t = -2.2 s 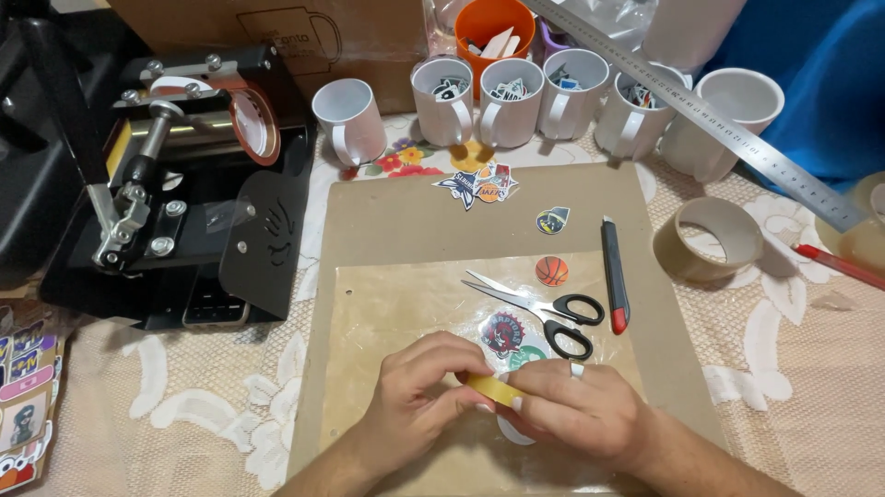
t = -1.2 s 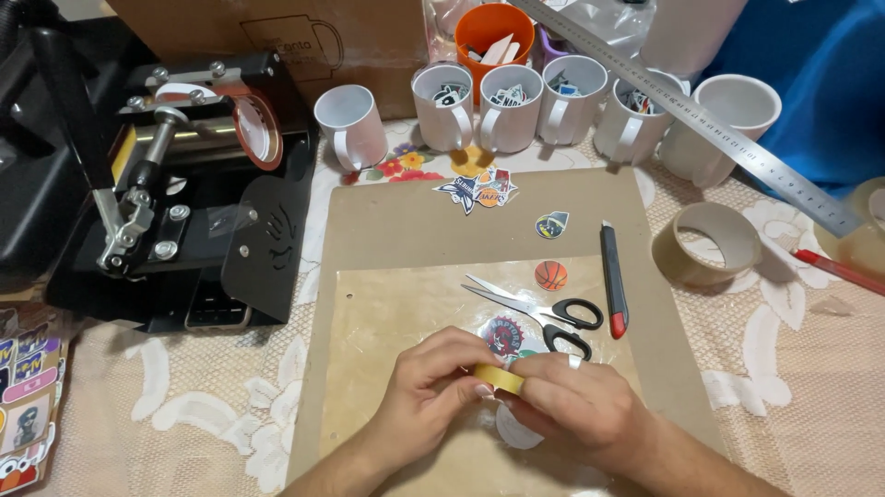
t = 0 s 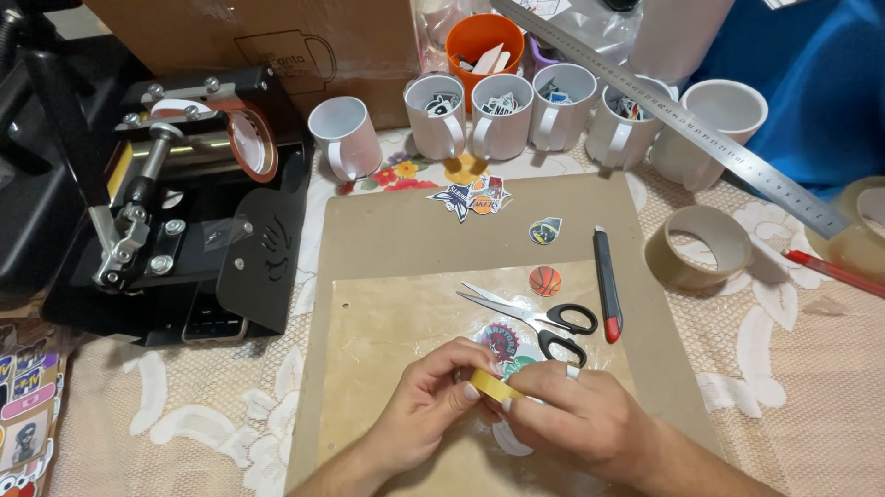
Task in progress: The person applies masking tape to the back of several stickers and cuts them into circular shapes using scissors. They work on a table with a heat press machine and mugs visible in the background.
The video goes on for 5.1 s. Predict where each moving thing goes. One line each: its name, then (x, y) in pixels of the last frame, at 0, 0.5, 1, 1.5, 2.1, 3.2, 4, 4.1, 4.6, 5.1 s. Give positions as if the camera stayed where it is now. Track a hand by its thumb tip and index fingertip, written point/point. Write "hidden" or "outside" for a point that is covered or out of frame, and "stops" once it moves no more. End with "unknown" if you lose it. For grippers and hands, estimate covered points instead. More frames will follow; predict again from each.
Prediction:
left hand: (474, 385)/(495, 373) (476, 386)/(498, 378) (478, 387)/(498, 378) (478, 385)/(496, 379) (479, 389)/(496, 379) (468, 377)/(487, 369) (471, 375)/(477, 363) (469, 373)/(475, 367) (464, 375)/(468, 360) (482, 390)/(484, 383)
right hand: (520, 405)/(520, 406) (515, 417)/(513, 406) (518, 419)/(520, 412) (510, 414)/(519, 410) (507, 418)/(512, 409) (519, 427)/(497, 396) (488, 402)/(507, 380) (488, 401)/(506, 379) (486, 410)/(508, 384) (481, 428)/(512, 397)

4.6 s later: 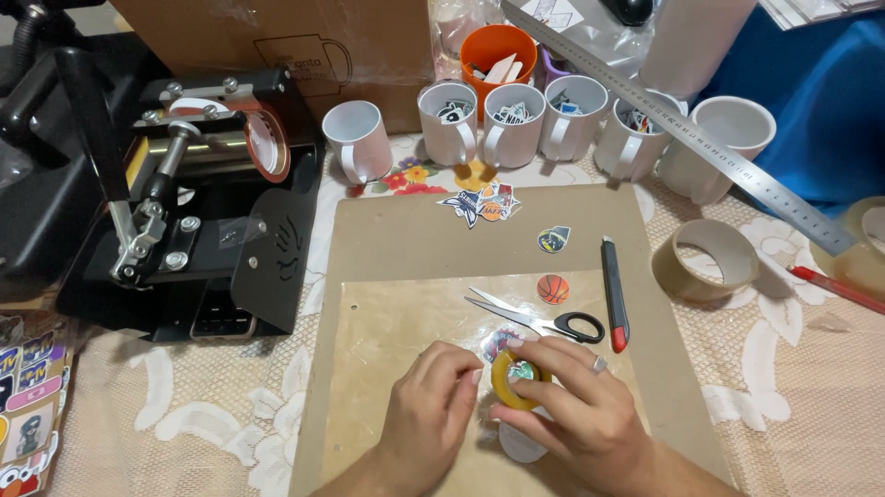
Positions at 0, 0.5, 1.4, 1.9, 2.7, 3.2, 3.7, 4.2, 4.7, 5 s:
small yellow tape roll: (517, 380) (520, 391) (500, 393) (500, 397) (500, 397) (502, 398) (501, 400) (502, 398) (496, 389) (518, 379)
left hand: (474, 377)/(478, 363) (491, 392)/(493, 386) (485, 381)/(492, 359) (490, 383)/(501, 365) (488, 382)/(500, 365) (489, 381)/(502, 367) (490, 382)/(502, 368) (489, 381)/(501, 366) (482, 371)/(494, 350) (481, 375)/(487, 360)
right hand: (496, 412)/(518, 387) (491, 430)/(522, 400) (498, 424)/(523, 403) (496, 441)/(512, 413) (495, 444)/(508, 416) (495, 444)/(512, 418) (498, 443)/(510, 418) (497, 445)/(523, 422) (510, 421)/(508, 397) (496, 408)/(522, 395)

